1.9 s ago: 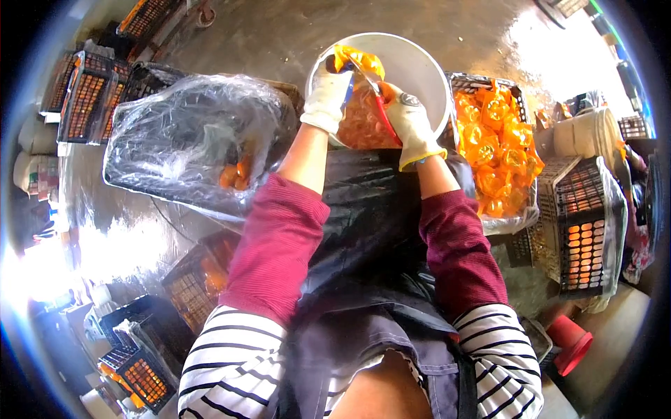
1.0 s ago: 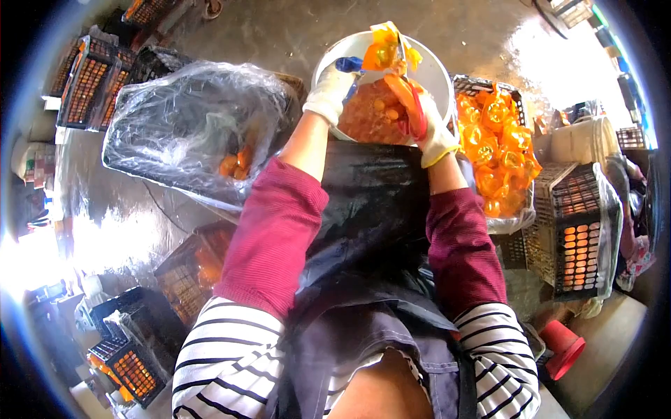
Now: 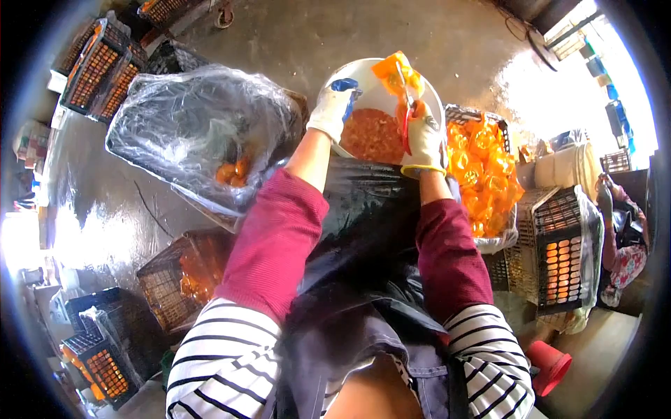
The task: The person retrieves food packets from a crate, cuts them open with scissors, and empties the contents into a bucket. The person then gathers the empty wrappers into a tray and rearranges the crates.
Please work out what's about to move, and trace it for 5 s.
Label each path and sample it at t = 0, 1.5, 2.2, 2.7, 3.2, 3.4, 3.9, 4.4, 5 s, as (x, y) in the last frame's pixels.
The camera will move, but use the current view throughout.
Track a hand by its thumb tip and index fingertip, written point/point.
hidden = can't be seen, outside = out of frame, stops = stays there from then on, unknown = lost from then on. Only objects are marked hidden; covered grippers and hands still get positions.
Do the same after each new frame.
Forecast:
red-handled scissors: (406, 107) (398, 111) (418, 114) (389, 120) (393, 115) (394, 114) (393, 112) (397, 116) (403, 126)
orange food packet: hidden (241, 150) (317, 82) (356, 66) (370, 66) (376, 70) (380, 75) (385, 73) (393, 76)
left hand: (354, 89)/(357, 84) (239, 148)/(239, 150) (321, 87)/(316, 85) (350, 61)/(352, 60) (367, 75)/(367, 68) (371, 80)/(370, 73) (369, 80)/(369, 79) (377, 78)/(379, 80) (319, 72)/(322, 70)
right hand: (411, 110)/(411, 105) (402, 83)/(381, 85) (413, 106)/(397, 105) (375, 119)/(370, 114) (382, 112)/(381, 108) (382, 111)/(383, 108) (384, 109)/(378, 109) (386, 108)/(377, 109) (395, 99)/(376, 106)

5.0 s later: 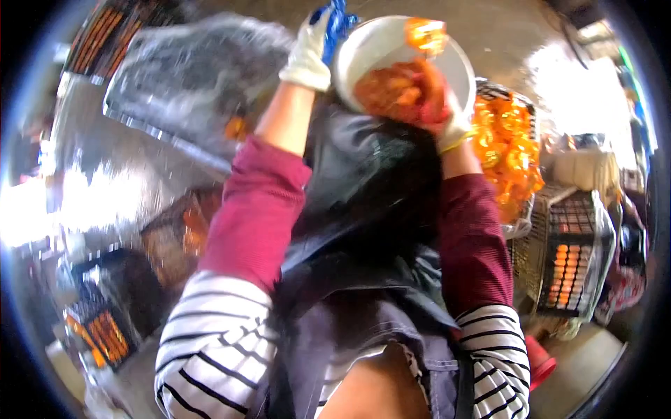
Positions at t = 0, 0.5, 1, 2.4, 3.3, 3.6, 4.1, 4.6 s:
red-handled scissors: (431, 92) (470, 88) (447, 71) (439, 83) (419, 79) (415, 81) (416, 81) (411, 85)
orange food packet: hidden (246, 130) (249, 106) (336, 7) (402, 39) (402, 49) (399, 52) (392, 49)
left hand: (340, 24)/(343, 22) (242, 114)/(229, 115) (248, 104)/(247, 110) outside (407, 47)/(403, 44) (397, 56)/(393, 51) (381, 55)/(381, 47) (376, 40)/(367, 36)
right hand: (425, 61)/(402, 67) (490, 72)/(462, 56) (463, 49)/(436, 39) (431, 69)/(419, 65) (405, 81)/(406, 71) (404, 81)/(407, 73) (406, 76)/(410, 74) (401, 83)/(405, 78)

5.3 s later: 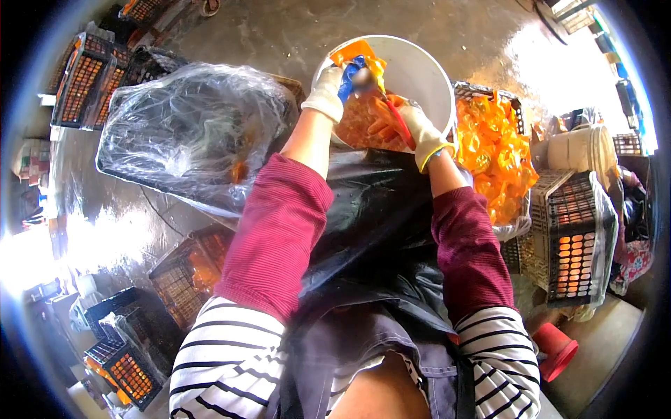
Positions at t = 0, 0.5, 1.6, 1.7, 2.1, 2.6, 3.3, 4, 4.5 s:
red-handled scissors: (389, 105) (398, 104) (430, 99) (426, 97) (427, 110) (416, 112) (380, 113) (391, 108) (394, 107)
orange food packet: (359, 63) (373, 58) hidden hidden hidden hidden hidden hidden hidden
orange food packet: (238, 171) (238, 171) (243, 158) (239, 156) (200, 144) (296, 58) (352, 69) (374, 71) (370, 71)
left hand: (359, 62)/(360, 58) (370, 73)/(366, 61) (240, 160)/(239, 164) (233, 150)/(233, 151) (187, 140)/(196, 127) (288, 49)/(297, 47) (332, 52)/(345, 52) (366, 76)/(361, 75) (352, 64)/(355, 56)
right hand: (377, 103)/(375, 103) (389, 97)/(396, 94) (436, 70)/(413, 70) (430, 69)/(408, 70) (425, 82)/(406, 84) (414, 98)/(401, 93) (367, 112)/(365, 110) (376, 109)/(376, 105) (377, 104)/(372, 106)

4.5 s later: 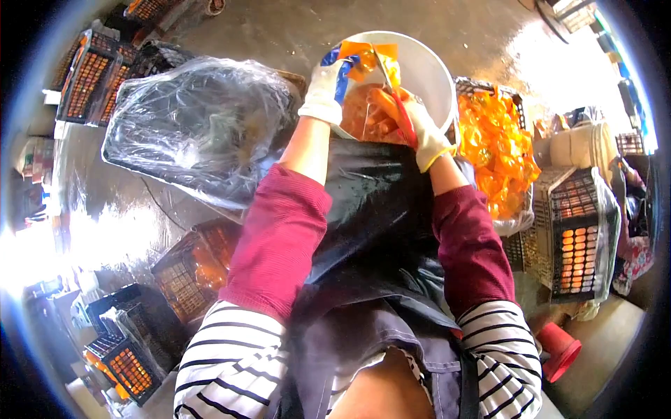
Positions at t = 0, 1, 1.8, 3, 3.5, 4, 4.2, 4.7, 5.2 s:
red-handled scissors: (395, 97) (431, 87) (509, 169) (502, 210) (501, 226) (479, 268) (485, 260) (480, 244) (568, 261)
black crate with clear plastic liner: (199, 131) (199, 131) (199, 131) (199, 131) (199, 131) (218, 114) (221, 119) (203, 111) (204, 115)
orange food packet: (371, 62) (430, 47) hidden hidden hidden hidden hidden hidden hidden
left hand: (354, 56)/(357, 49) (349, 55)/(354, 51) (235, 149)/(244, 144) (148, 192)/(130, 195) (229, 192)/(228, 186) (238, 166)/(238, 161) (230, 168)/(230, 162) (215, 172)/(219, 164) (216, 171)/(221, 165)
right hand: (379, 94)/(374, 97) (434, 83)/(427, 86) (506, 163)/(504, 163) (504, 198)/(505, 195) (500, 214)/(499, 209) (475, 266)/(474, 268) (483, 257)/(480, 259) (483, 239)/(489, 237) (568, 263)/(571, 263)

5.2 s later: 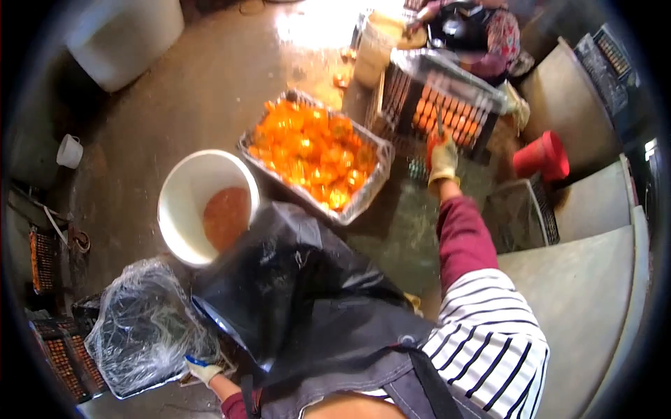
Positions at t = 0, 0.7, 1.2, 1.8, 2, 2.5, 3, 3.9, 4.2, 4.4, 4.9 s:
red-handled scissors: (437, 134) (434, 131) (429, 123) (430, 129) (423, 151) (414, 161) (412, 161) (355, 170) (350, 173) (364, 192) (341, 179)
left hand: (188, 353)/(188, 347) (187, 353)/(188, 352) (193, 353)/(189, 354) (188, 348)/(188, 346) (188, 351)/(188, 346) (184, 354)/(189, 345) (186, 352)/(190, 346) (186, 351)/(191, 345) (188, 350)/(190, 344) (188, 352)/(191, 347) (172, 364)/(174, 355)
right hand: (438, 135)/(442, 131) (436, 137)/(442, 132) (434, 137)/(438, 129) (437, 131)/(438, 127) (421, 152)/(426, 152) (411, 164)/(419, 162) (407, 165)/(416, 162) (357, 174)/(360, 163) (352, 182)/(354, 179) (363, 199)/(365, 198) (335, 185)/(336, 177)

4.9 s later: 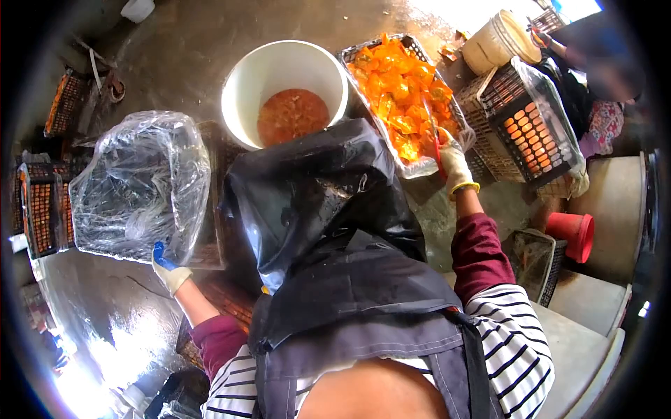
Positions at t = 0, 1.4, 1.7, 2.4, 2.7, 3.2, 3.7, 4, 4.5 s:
red-handled scissors: (435, 136) (472, 178) (480, 173) (469, 174) (463, 200) hidden hidden hidden (462, 217)
black crate with clear plastic liner: (142, 191) (326, 45) (287, 32) (318, 44) (417, 116) (525, 225) (524, 222) (511, 219) (500, 231)
left hand: (155, 242)/(162, 232) (271, 129)/(278, 110) (254, 95)/(266, 85) (279, 134)/(278, 107) (338, 194)/(353, 153) (505, 199)/(508, 169) (508, 221)/(532, 207) (495, 228)/(514, 206) (472, 219)/(486, 196)
right hand: (428, 139)/(430, 132) (465, 174)/(465, 162) (471, 167)/(470, 159) (461, 167)/(458, 158) (466, 187)/(457, 174) (491, 218)/(488, 204) (449, 219)/(444, 211) (438, 219)/(433, 211) (460, 219)/(459, 212)

